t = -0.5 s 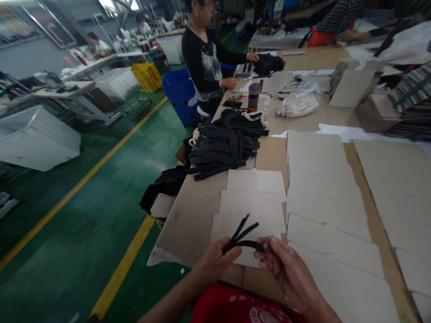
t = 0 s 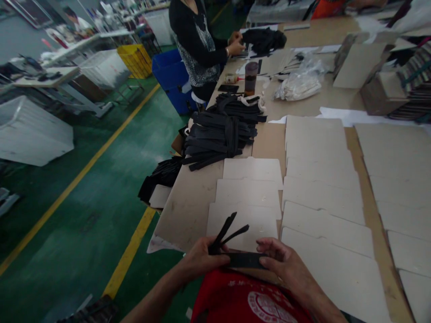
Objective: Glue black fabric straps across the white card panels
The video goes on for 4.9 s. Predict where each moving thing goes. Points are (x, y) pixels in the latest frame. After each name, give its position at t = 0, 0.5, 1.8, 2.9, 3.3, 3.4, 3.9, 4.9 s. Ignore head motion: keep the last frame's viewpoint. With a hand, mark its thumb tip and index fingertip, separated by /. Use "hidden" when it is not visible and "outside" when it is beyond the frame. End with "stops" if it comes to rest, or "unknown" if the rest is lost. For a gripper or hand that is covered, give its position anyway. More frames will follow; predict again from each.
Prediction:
bunch of black fabric straps: (215, 245) (199, 247) (204, 223) (206, 221) (206, 221) (206, 221) stops
black fabric strap: (239, 260) (236, 254) (241, 227) stops
left hand: (229, 261)/(227, 255) (207, 261)/(210, 259) (212, 228)/(212, 223) (214, 224)/(213, 219) (214, 224)/(213, 219) (214, 224)/(213, 219) (214, 224)/(214, 219) (215, 226)/(212, 222)
right hand: (260, 262)/(257, 246) (270, 250)/(274, 257) (272, 228)/(272, 226) stops

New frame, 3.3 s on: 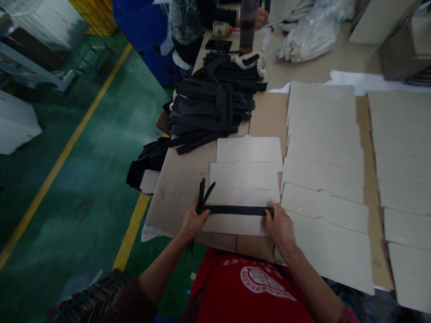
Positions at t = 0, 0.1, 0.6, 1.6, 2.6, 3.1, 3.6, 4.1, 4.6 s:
bunch of black fabric straps: (199, 208) (200, 208) (200, 207) (203, 206) (200, 225) (198, 225) (188, 230) (193, 220) (211, 216)
black fabric strap: (237, 210) (237, 210) (238, 211) (237, 211) (239, 211) (237, 210) (228, 219) (216, 223) (216, 223)
white card panel: (240, 212) (240, 212) (240, 212) (240, 212) (240, 212) (237, 212) (227, 221) (216, 227) (216, 227)
left hand: (208, 211)/(207, 205) (209, 211)/(207, 205) (209, 211)/(208, 205) (209, 213)/(207, 208) (210, 221)/(218, 211) (203, 223)/(216, 213) (186, 232)/(202, 219) (201, 215)/(209, 220) (220, 203)/(228, 211)
right hand: (269, 211)/(267, 209) (269, 211)/(267, 210) (269, 211)/(269, 210) (267, 213)/(266, 209) (266, 226)/(257, 213) (267, 225)/(261, 211) (255, 231)/(254, 222) (236, 213)/(234, 206) (239, 203)/(237, 189)

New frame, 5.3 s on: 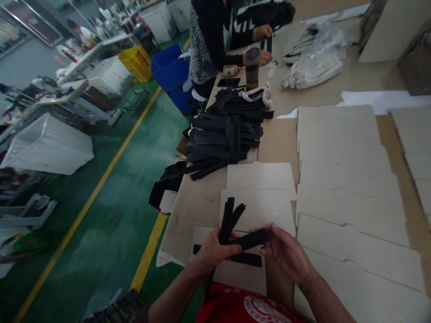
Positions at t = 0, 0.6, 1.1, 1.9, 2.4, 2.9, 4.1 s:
bunch of black fabric straps: (223, 237) (209, 218) (213, 212) (216, 209) stops
black fabric strap: (242, 243) (247, 222) (253, 211) stops
left hand: (242, 250)/(238, 241) (217, 228)/(218, 226) (220, 214)/(222, 212) (223, 211)/(224, 208) stops
right hand: (268, 228)/(259, 232) (280, 218)/(282, 221) (283, 211)/(286, 210) stops

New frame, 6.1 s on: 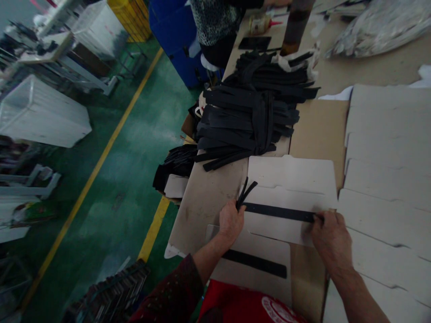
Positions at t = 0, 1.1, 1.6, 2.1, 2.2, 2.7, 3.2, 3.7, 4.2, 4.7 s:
bunch of black fabric straps: (239, 204) (242, 206) (243, 203) (244, 204) (245, 204) (233, 202) (225, 198) (198, 241) (218, 208) (245, 194)
black fabric strap: (279, 213) (282, 212) (283, 211) (283, 211) (286, 214) (281, 214) (291, 213) (252, 258) (252, 263) (252, 263)
white card panel: (280, 214) (280, 214) (280, 214) (280, 214) (280, 214) (278, 214) (287, 214) (250, 263) (250, 267) (250, 267)
white card panel: (291, 176) (291, 176) (291, 176) (291, 176) (291, 176) (291, 176) (291, 176) (291, 176) (291, 176) (284, 189)
left hand: (242, 207)/(239, 205) (247, 207)/(244, 204) (250, 208)/(242, 201) (250, 208)/(244, 203) (248, 207)/(243, 203) (239, 211)/(233, 203) (239, 204)/(233, 202) (208, 247)/(204, 245) (223, 207)/(224, 204) (245, 199)/(246, 184)
right hand: (316, 218)/(315, 217) (316, 218)/(313, 216) (309, 214)/(313, 216) (308, 214)/(312, 216) (314, 214)/(316, 216) (315, 223)/(323, 220) (340, 242)/(342, 243) (288, 269)/(293, 280) (318, 217)/(320, 213) (310, 194)/(321, 188)

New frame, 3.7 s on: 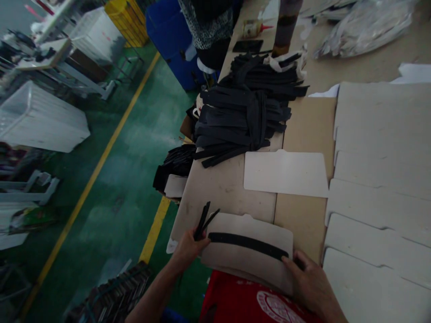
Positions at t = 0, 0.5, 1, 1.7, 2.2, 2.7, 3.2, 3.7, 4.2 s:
bunch of black fabric straps: (199, 233) (217, 201) (242, 187) (242, 212) (247, 215) (232, 214) (226, 215) (226, 192) (227, 191)
black fabric strap: hidden hidden hidden hidden hidden (254, 222) (263, 219) (267, 195) (268, 195)
white card panel: (286, 173) (286, 173) (278, 181) (269, 196) stops
left hand: (208, 238)/(204, 237) (221, 200)/(222, 197) (242, 192)/(243, 179) (250, 203)/(256, 216) (258, 204)/(261, 218) (250, 224)/(245, 220) (235, 227)/(234, 226) (236, 197)/(234, 194) (238, 194)/(236, 192)
right hand: (284, 254)/(289, 264) (310, 204)/(313, 201) (303, 184)/(313, 179) (271, 197)/(266, 188) (267, 200)/(265, 190) (290, 213)/(282, 216) (299, 215)/(296, 206) (301, 197)/(302, 194) (302, 195)/(303, 194)

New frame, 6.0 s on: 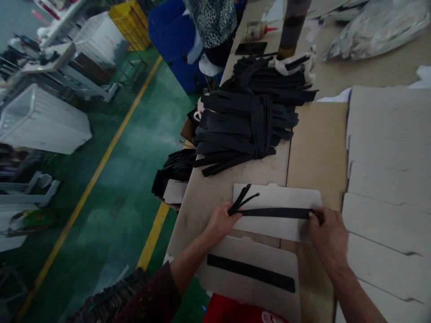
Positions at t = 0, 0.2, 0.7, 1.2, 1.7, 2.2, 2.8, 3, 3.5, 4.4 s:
bunch of black fabric straps: (232, 210) (231, 203) (231, 202) (232, 201) (231, 199) (231, 199) (228, 218) (227, 220) (228, 216) (197, 233)
black fabric strap: (276, 213) (275, 209) (275, 209) (275, 210) (275, 210) (274, 209) (274, 209) (274, 208) (276, 208) (263, 242)
white card panel: (276, 212) (276, 212) (276, 212) (276, 212) (276, 212) (276, 212) (276, 212) (276, 212) (275, 212) (266, 255)
left hand: (240, 214)/(242, 210) (240, 208)/(239, 203) (239, 206)/(236, 203) (239, 207)/(235, 202) (239, 206)/(235, 203) (239, 206)/(234, 201) (237, 214)/(247, 206) (238, 216)/(247, 206) (236, 214)/(248, 206) (220, 241)/(212, 234)
right hand: (312, 215)/(312, 209) (312, 215)/(312, 210) (312, 215)/(313, 209) (313, 215)/(313, 209) (313, 215)/(312, 209) (312, 215)/(311, 209) (314, 224)/(303, 211) (313, 229)/(299, 214) (311, 228)/(300, 214) (315, 262)/(307, 247)

